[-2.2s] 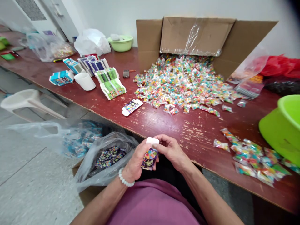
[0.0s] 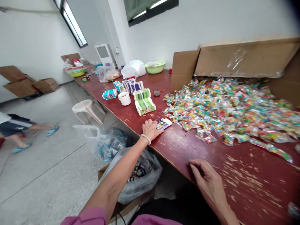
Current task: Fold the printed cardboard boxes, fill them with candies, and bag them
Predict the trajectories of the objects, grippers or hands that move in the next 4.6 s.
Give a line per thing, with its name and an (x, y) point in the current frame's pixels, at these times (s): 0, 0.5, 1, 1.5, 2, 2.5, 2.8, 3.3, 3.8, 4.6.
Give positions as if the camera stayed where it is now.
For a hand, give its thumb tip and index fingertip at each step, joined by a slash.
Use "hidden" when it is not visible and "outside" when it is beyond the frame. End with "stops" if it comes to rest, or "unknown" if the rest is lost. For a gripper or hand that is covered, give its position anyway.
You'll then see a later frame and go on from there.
purple printed candy box: (163, 124) (165, 127) (170, 137) (184, 185) (187, 178) (190, 178) (191, 188) (187, 193) (188, 192) (184, 188)
left hand: (164, 130)/(158, 124) (165, 132)/(161, 125) (173, 139)/(167, 137) (197, 204)/(198, 194) (207, 194)/(201, 186) (198, 185)/(182, 153) (196, 185)/(187, 170) (185, 170)/(195, 182) (185, 169)/(198, 177) (184, 166)/(196, 178)

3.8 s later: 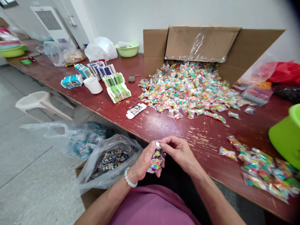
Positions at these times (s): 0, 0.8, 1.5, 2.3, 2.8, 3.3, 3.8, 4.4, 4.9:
purple printed candy box: (157, 159) (154, 157) (152, 170) (133, 164) (146, 163) (148, 164) (149, 163) (148, 166) hidden
clear-wrapped colorful candy packet: hidden (178, 115) (176, 114) (156, 146) hidden hidden hidden hidden hidden
left hand: (154, 142)/(166, 146) (154, 140)/(165, 148) (151, 152)/(156, 152) (136, 172)/(138, 165) (149, 155)/(154, 155) (151, 149)/(153, 151) (148, 143)/(160, 148) (150, 151)/(156, 148) (115, 131)/(116, 128)
right hand: (159, 144)/(159, 146) (159, 147)/(156, 147) (177, 114)/(177, 112) (163, 141)/(162, 138) (161, 143)/(157, 139) (152, 153)/(152, 152) (152, 153)/(153, 155) (145, 175)/(147, 157) (157, 149)/(159, 139)

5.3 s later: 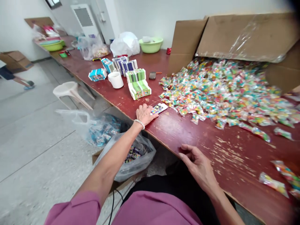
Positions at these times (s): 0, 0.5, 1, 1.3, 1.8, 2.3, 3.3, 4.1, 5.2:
purple printed candy box: (157, 109) (169, 118) (182, 167) (183, 158) (183, 156) (181, 163) (175, 166) (176, 162) (176, 173)
left hand: (158, 115)/(152, 109) (166, 128)/(163, 117) (195, 183)/(195, 177) (191, 180)/(190, 170) (188, 161)/(179, 144) (187, 166)/(178, 142) (173, 143)/(184, 155) (178, 149)/(182, 150) (185, 177)/(184, 164)
right hand: (181, 153)/(182, 147) (186, 147)/(186, 140) (185, 158)/(181, 149) (175, 161)/(179, 146) (189, 151)/(185, 138) (190, 150)/(186, 145) (185, 153)/(181, 156) (184, 142)/(181, 146) (186, 156)/(183, 155)

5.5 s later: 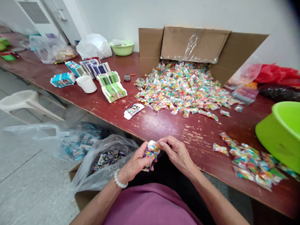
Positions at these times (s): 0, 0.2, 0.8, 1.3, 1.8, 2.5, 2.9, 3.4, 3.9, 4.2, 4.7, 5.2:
purple printed candy box: (150, 157) (150, 156) (150, 159) (148, 160) (148, 159) (145, 159) (143, 160) (115, 147) hidden hidden hidden hidden
purple printed candy box: (134, 111) (134, 111) (134, 111) (134, 111) (134, 111) (134, 111) (134, 111) (134, 111) (134, 111) (134, 110) (144, 114) (155, 144)
left hand: (154, 160)/(156, 149) (155, 160)/(158, 151) (151, 143)/(157, 148) (148, 141)/(156, 145) (148, 141)/(158, 144) (146, 140)/(156, 144) (146, 143)/(155, 144) (114, 137)/(119, 137) (107, 140)/(109, 139) (132, 116)/(126, 110) (144, 121)/(138, 113) (161, 154)/(165, 153)
right hand: (161, 142)/(157, 146) (162, 141)/(159, 143) (156, 147)/(155, 143) (154, 151)/(152, 154) (151, 149)/(153, 151) (149, 147)/(149, 149) (147, 153)/(147, 154) (157, 142)/(158, 136) (162, 139)/(161, 137) (162, 139)/(161, 138) (163, 134)/(164, 130) (158, 139)/(154, 134)

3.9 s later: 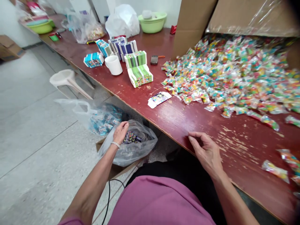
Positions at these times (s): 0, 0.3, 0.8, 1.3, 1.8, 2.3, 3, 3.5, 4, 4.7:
purple printed candy box: (159, 99) (159, 98) (172, 104) (187, 144) (189, 141) (186, 141) (187, 155) (180, 156) (183, 154) (180, 166)
left hand: (128, 124)/(129, 123) (157, 104)/(151, 96) (172, 112)/(164, 101) (197, 159)/(199, 157) (201, 160)/(198, 156) (197, 149)/(190, 138) (187, 143)/(188, 142) (180, 135)/(191, 146) (183, 135)/(193, 154) (186, 158)/(186, 156)
right hand: (191, 137)/(189, 135) (191, 137)/(189, 135) (194, 133)/(194, 128) (194, 139)/(186, 130) (186, 141)/(183, 137) (195, 140)/(195, 128) (195, 143)/(193, 144) (192, 145)/(187, 146) (193, 139)/(191, 142) (207, 108)/(209, 99)

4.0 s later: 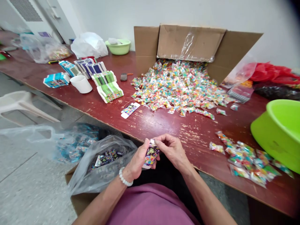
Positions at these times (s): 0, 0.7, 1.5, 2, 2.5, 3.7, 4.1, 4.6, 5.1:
purple printed candy box: (150, 155) (152, 167) (140, 159) (142, 160) (141, 159) (139, 163) (121, 146) hidden hidden
clear-wrapped colorful candy packet: hidden (169, 111) (147, 147) (147, 151) hidden hidden hidden hidden hidden
left hand: (148, 139)/(160, 153) (155, 158)/(157, 157) (145, 163)/(142, 157) (152, 165)/(151, 153) (141, 144)/(150, 151) (144, 146)/(151, 147) (121, 136)/(127, 135) (128, 116)/(125, 111) (133, 114)/(126, 108)
right hand: (154, 140)/(155, 143) (169, 113)/(169, 106) (149, 142)/(150, 140) (148, 149)/(147, 150) (150, 148)/(152, 140) (145, 155)/(143, 154) (138, 162)/(146, 135) (156, 140)/(156, 135) (156, 139)/(157, 134)

